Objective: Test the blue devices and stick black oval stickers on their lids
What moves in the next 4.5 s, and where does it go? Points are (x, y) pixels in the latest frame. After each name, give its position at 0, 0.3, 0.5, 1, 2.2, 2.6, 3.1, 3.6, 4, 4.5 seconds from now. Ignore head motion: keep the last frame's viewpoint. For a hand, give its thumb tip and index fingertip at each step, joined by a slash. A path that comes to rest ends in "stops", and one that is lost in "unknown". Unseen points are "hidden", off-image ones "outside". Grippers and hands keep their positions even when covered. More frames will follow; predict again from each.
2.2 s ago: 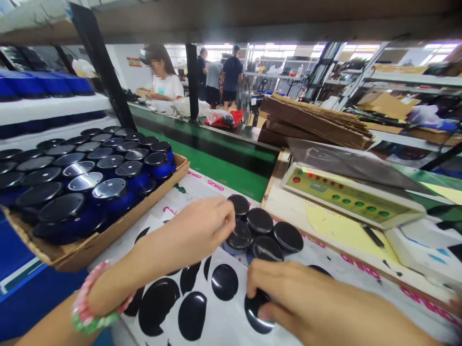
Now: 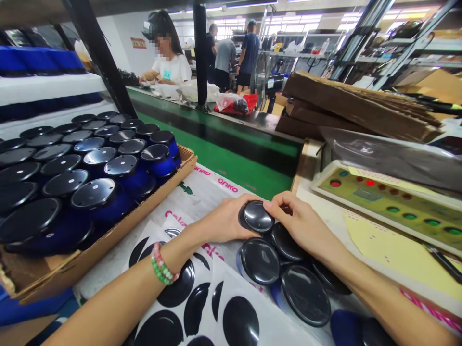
blue device with black lid: (251, 218) (251, 218) (250, 218) (252, 219) (224, 153) (206, 146) stops
blue device with black lid: (286, 244) (286, 244) (286, 244) (286, 244) (290, 246) (274, 215) (217, 152) (207, 152) stops
blue device with black lid: (330, 279) (330, 279) (330, 279) hidden (337, 277) (312, 251) (261, 202) (212, 156) stops
blue device with black lid: (258, 262) (258, 262) (258, 262) (258, 262) (258, 262) (258, 262) (258, 262) (250, 247) (243, 168) (241, 165)
left hand: (264, 238)/(265, 204) (264, 239)/(265, 203) (264, 238)/(264, 204) (265, 238)/(265, 204) (232, 171)/(231, 151) (213, 168)/(218, 161) (207, 169)/(213, 162) (218, 167)/(217, 165) stops
right hand: (266, 202)/(272, 213) (266, 202)/(273, 213) (265, 201)/(274, 212) (265, 204)/(275, 214) (330, 278)/(276, 223) (273, 227)/(263, 189) (219, 168)/(218, 147) (248, 258)/(237, 222) (244, 173)/(244, 158) (281, 210)/(278, 180)

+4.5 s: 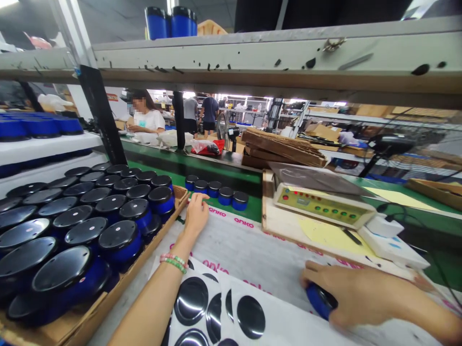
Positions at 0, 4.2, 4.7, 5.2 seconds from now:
left hand: (210, 198)/(208, 197) outside outside outside

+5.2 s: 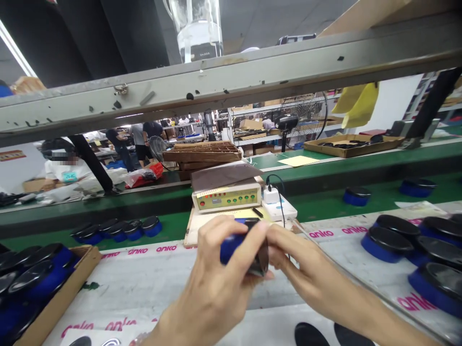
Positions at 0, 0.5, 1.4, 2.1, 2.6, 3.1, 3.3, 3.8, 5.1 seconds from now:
blue device with black lid: (245, 247) (246, 247) (251, 252) (215, 233) (206, 264) (191, 254) stops
blue device with black lid: (387, 244) (387, 244) (387, 244) (387, 244) (380, 238) (237, 252) (240, 255) (247, 256) (226, 247)
black charging cable: (287, 252) (288, 245) (288, 259) (292, 224) (359, 240) (314, 246) (282, 259) (284, 255) (354, 223)
left hand: (259, 260)/(262, 227) (251, 262)/(273, 267) (254, 264)/(291, 285) (218, 246)/(224, 219) (226, 247)/(228, 224) (222, 210)/(261, 226) (223, 216)/(253, 221) (276, 281)/(244, 219) (226, 261)/(235, 231)
right hand: (270, 246)/(262, 253) (266, 258)/(261, 259) (270, 255)/(259, 256) (289, 216)/(291, 224) (376, 247)/(373, 235) (291, 265)/(288, 262) (290, 269)/(280, 271) (279, 256)/(273, 265) (327, 175)/(332, 179)

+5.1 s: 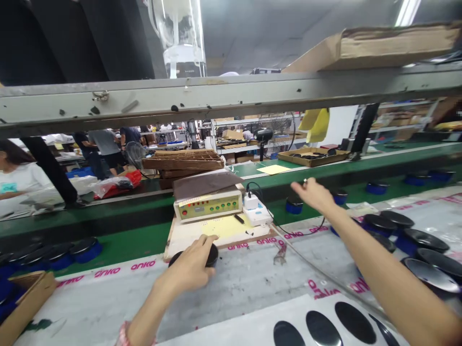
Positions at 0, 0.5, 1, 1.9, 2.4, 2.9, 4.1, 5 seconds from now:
blue device with black lid: (294, 206) (244, 232) (217, 241) (219, 233) (217, 238) (221, 239) (226, 254) (226, 254)
blue device with black lid: hidden hidden hidden hidden hidden (349, 228) (223, 241) (219, 239)
black charging cable: (318, 223) (269, 211) (251, 238) (252, 239) (253, 246) (242, 234) (275, 232) (256, 240)
left hand: (210, 270)/(218, 238) (220, 223)/(243, 222) (207, 222)/(229, 223) (219, 252)/(241, 250) (224, 254)/(228, 245) (228, 249)/(225, 212) (222, 234)/(234, 225) (233, 251)/(213, 208)
right hand: (296, 182)/(300, 185) (251, 224)/(262, 216) (252, 244)/(245, 249) (241, 239)/(232, 243) (239, 243)/(241, 253) (244, 242)/(251, 249) (260, 244)/(266, 256) (249, 243)/(244, 250)

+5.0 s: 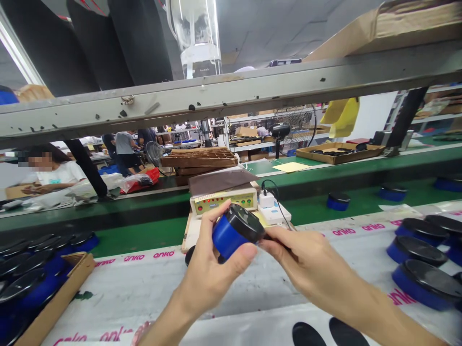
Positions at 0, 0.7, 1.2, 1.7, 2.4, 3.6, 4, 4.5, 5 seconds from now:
blue device with black lid: (237, 234) (235, 232) (201, 255) (204, 267) (207, 283) stops
blue device with black lid: (338, 201) (338, 201) (338, 201) (317, 196) (243, 246) (249, 240) (251, 262) (241, 291) hidden
blue device with black lid: hidden hidden hidden hidden (417, 284) (417, 284) (417, 284) (420, 283) (273, 276)
black charging cable: (273, 238) (270, 242) (331, 242) (329, 234) (278, 248) (280, 247) (301, 255) (365, 275) (347, 288)
left hand: (250, 246)/(229, 204) (242, 251)/(251, 248) (198, 265)/(213, 244) (234, 288)/(238, 268) (229, 219)/(248, 220) (247, 258)/(259, 260) (244, 269)/(254, 229) (234, 306)/(249, 267) (257, 237)/(298, 267)
right hand: (266, 240)/(261, 247) (259, 238)/(257, 249) (319, 176)/(317, 186) (311, 193)/(320, 195) (277, 255)/(286, 272) (271, 248)/(275, 257) (297, 279)/(305, 298) (405, 278)/(427, 282) (307, 306)/(326, 303)

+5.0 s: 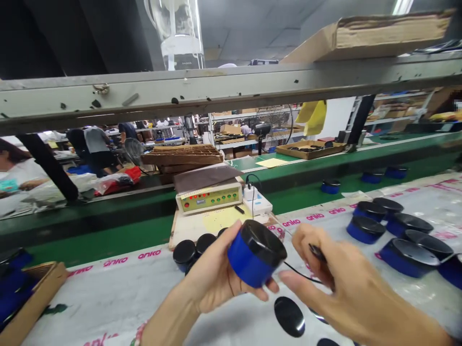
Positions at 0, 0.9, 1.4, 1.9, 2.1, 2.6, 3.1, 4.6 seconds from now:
blue device with black lid: (256, 254) (255, 253) (269, 256) (270, 259) (274, 271) (258, 270) (258, 264) hidden
blue device with black lid: (365, 229) (365, 229) (365, 229) (365, 229) (365, 229) (366, 226) (304, 237) (271, 250)
black charging cable: (315, 256) (287, 262) (304, 281) (300, 277) (302, 261) (342, 245) (335, 230) (297, 269)
left hand: (242, 224)/(278, 246) (267, 268)/(245, 224) (271, 278)/(293, 289) (274, 280)/(286, 292) (286, 304)/(290, 254) (260, 286)/(263, 254) (254, 233)/(273, 232) (280, 282)/(275, 245)
right hand: (284, 276)/(300, 271) (286, 268)/(303, 295) (291, 274)/(284, 280) (295, 280)/(282, 276) (293, 286)/(288, 297) (368, 223)/(382, 234) (312, 240)/(315, 229) (289, 265)/(280, 273)

